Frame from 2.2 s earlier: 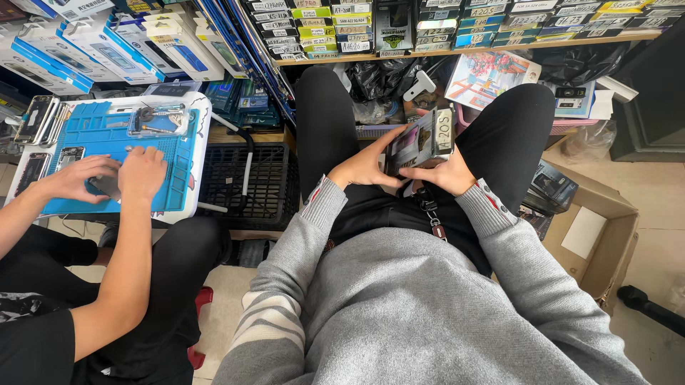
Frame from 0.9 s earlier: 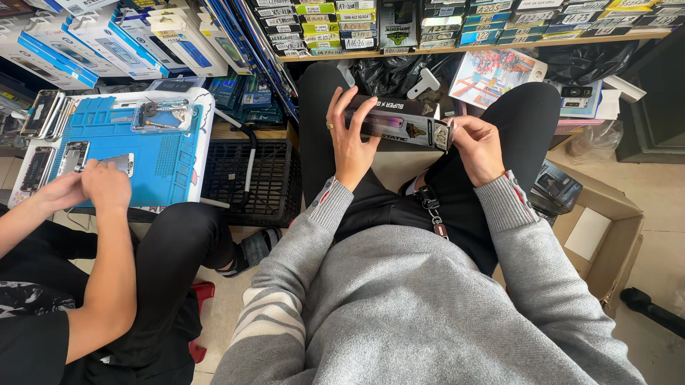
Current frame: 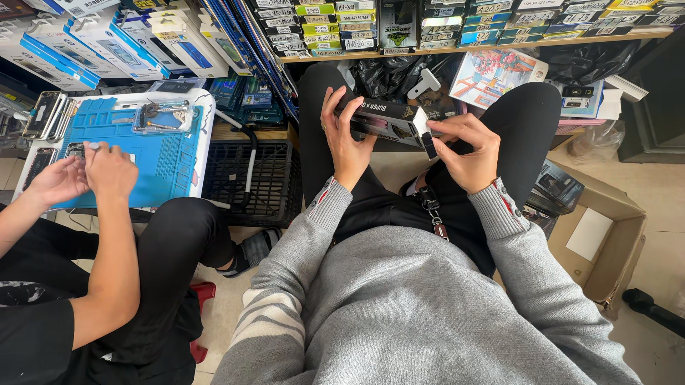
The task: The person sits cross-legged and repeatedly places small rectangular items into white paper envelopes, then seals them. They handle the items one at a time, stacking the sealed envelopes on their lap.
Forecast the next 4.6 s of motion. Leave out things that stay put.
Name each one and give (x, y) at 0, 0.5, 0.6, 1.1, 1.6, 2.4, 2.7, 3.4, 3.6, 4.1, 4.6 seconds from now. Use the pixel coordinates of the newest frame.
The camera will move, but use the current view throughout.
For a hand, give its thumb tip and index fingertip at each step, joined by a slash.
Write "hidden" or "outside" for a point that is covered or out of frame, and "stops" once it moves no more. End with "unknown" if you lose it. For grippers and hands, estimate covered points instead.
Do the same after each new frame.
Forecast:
black screen protector box: (383, 123) (386, 122) (388, 121) (393, 124) (394, 124) (400, 127) stops
left hand: (380, 119)/(361, 99) (381, 117)/(363, 98) (381, 119)/(366, 97) (385, 124)/(373, 98) (383, 127)/(373, 99) (375, 135)/(378, 98) (372, 139)/(383, 100) stops
right hand: (429, 136)/(430, 123) (426, 135)/(430, 122) (436, 133)/(432, 118) (438, 134)/(436, 121) (436, 134)/(435, 123) (438, 138)/(440, 132) (439, 138)/(444, 137) (427, 140)/(433, 141) (430, 139)/(436, 140) (430, 143)/(438, 147) (427, 139)/(436, 148)

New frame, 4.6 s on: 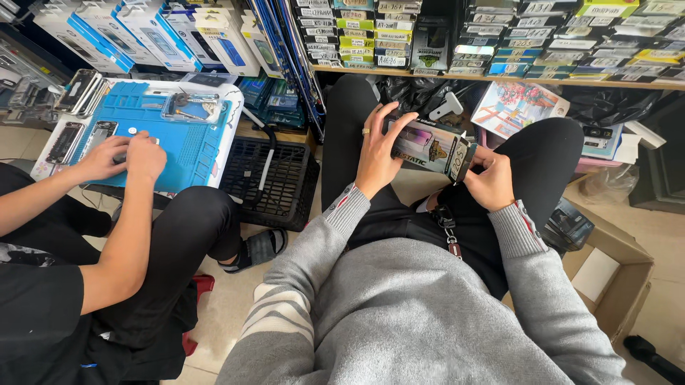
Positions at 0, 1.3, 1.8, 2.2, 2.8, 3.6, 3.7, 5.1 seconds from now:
black screen protector box: (429, 145) (419, 139) (411, 129) (403, 126) (370, 121) (401, 106) (417, 114) (465, 108)
stack of white paper sleeves: hidden hidden (469, 141) (472, 144) (511, 123) (492, 134) (474, 146) (442, 157)
left hand: (392, 151)/(415, 116) (390, 148)/(408, 105) (381, 140)/(396, 100) (376, 132)/(389, 95) (392, 117)/(355, 86) (411, 138)/(404, 119) (418, 144)/(386, 101) (431, 166)/(435, 170)
right hand: (452, 158)/(460, 168) (459, 160)/(462, 162) (457, 154)/(475, 129) (467, 150)/(472, 142) (545, 129)/(541, 118) (526, 131)/(514, 129) (507, 134)/(495, 135) (455, 159)/(459, 146)

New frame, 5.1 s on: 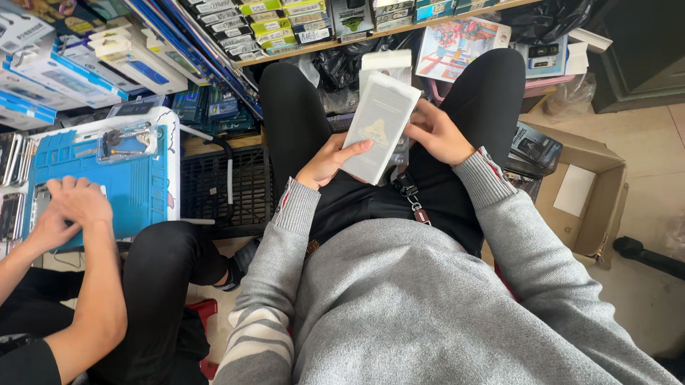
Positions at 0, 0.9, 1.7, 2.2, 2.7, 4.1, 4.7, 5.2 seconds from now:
black screen protector box: (390, 68) (669, 167) (643, 188) (558, 201) stops
stack of white paper sleeves: (379, 127) (331, 95) (335, 97) (341, 101) (378, 121) (362, 141) (368, 146) (369, 148)
left hand: (371, 140)/(377, 142) (335, 112)/(342, 105) (339, 114)/(345, 108) (346, 118)/(354, 112) (372, 139)/(380, 130) (352, 117)/(386, 137) (369, 134)/(389, 146) (366, 131)/(393, 150)
right hand: (393, 125)/(395, 110) outside (679, 200)/(672, 203) (622, 130)/(610, 129) (384, 105)/(395, 73) (393, 104)/(398, 105) (397, 109)/(401, 110) (411, 91)/(413, 93)

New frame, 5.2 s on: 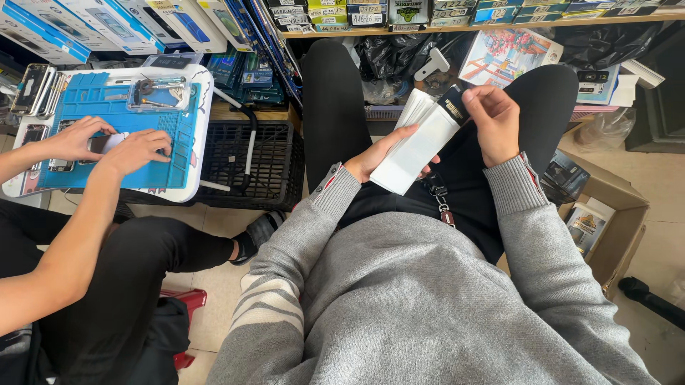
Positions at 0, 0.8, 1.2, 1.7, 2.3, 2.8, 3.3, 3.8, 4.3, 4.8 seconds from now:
stack of white paper sleeves: (412, 141) (408, 135) (398, 144) (397, 141) (379, 123) (379, 126) (386, 129) (360, 114) (384, 127) (369, 119)
black screen protector with gold logo: (454, 105) (517, 84) (435, 114) (426, 121) (404, 100) (405, 100) (412, 107) (384, 90) (410, 104) (391, 97)
left hand: (415, 123)/(435, 147) (404, 120)/(432, 133) (404, 114)/(432, 126) (411, 114)/(431, 133) (379, 94)/(404, 97) (385, 101)/(408, 100) (391, 104)/(421, 115) (364, 91)/(392, 91) (387, 102)/(424, 112) (365, 93)/(391, 94)
right hand: (465, 91)/(467, 94) (568, 79)/(562, 77) (475, 90)/(472, 95) (451, 97)/(466, 64) (392, 150)/(386, 114) (408, 139)/(401, 107) (425, 121)/(427, 85) (393, 157)/(381, 134) (441, 110)/(442, 79) (397, 148)/(390, 120)

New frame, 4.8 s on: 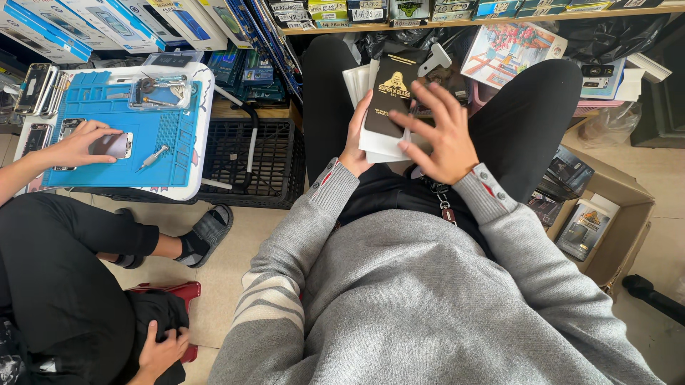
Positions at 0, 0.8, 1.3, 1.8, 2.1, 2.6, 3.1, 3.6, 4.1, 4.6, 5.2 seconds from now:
stack of white paper sleeves: (370, 115) (394, 119) (404, 127) (404, 129) (404, 130) (403, 130) (400, 127) (399, 125) (401, 131) (401, 131) (396, 123)
black screen protector with gold logo: (392, 93) (425, 112) (505, 59) (482, 74) (484, 72) (465, 86) (443, 84) hidden hidden hidden hidden
single white paper sleeve: hidden hidden (410, 131) (414, 138) (414, 137) (414, 137) (410, 132) (408, 130) (423, 122) (444, 106) (634, 176)
left hand: (366, 89)/(392, 90) (403, 111)/(432, 121) (405, 113)/(432, 123) (410, 118)/(437, 129) (409, 119)/(436, 130) (409, 117)/(437, 127) (404, 112)/(435, 121) (405, 104)/(426, 119) (408, 117)/(437, 129) (410, 126)/(429, 130) (398, 105)/(415, 107)
right hand: (398, 144)/(391, 116) (448, 98)/(451, 94) (539, 68)/(536, 81) (519, 69)/(516, 78) (522, 70)/(516, 69) (482, 82)/(491, 62) (453, 97)/(453, 78) (439, 110)/(438, 90) (455, 98)/(461, 84) (449, 108)/(444, 98) (641, 182)/(643, 184)

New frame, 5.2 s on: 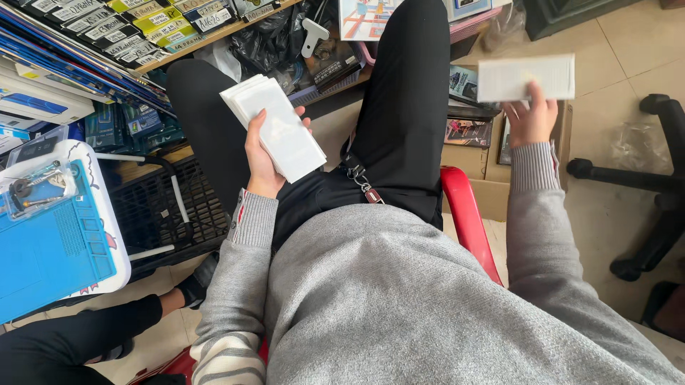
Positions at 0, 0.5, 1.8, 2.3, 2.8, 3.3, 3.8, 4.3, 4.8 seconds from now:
stack of white paper sleeves: (274, 128) (274, 129) (275, 131) (281, 129) (283, 136) (286, 133) (290, 133) (286, 139) (294, 138)
single white paper sleeve: (526, 79) (485, 172) hidden hidden hidden hidden hidden hidden hidden
black screen protector with gold logo: hidden hidden hidden hidden hidden hidden hidden (310, 75) (351, 50)
left hand: (264, 111)/(287, 104) (269, 107)/(282, 103) (250, 110)/(281, 104) (261, 110)/(304, 107) (266, 112)/(301, 113) (268, 112)/(303, 123) (275, 116)/(305, 128) (274, 115)/(312, 127) (281, 121)/(323, 121)
right hand: (532, 83)/(536, 82) (487, 173)/(485, 177) (492, 142)/(501, 147) (304, 74)/(298, 62) (298, 97)/(299, 92) (308, 79)/(312, 81) (313, 87)/(315, 87) (313, 76)/(316, 79) (378, 19)/(378, 25)

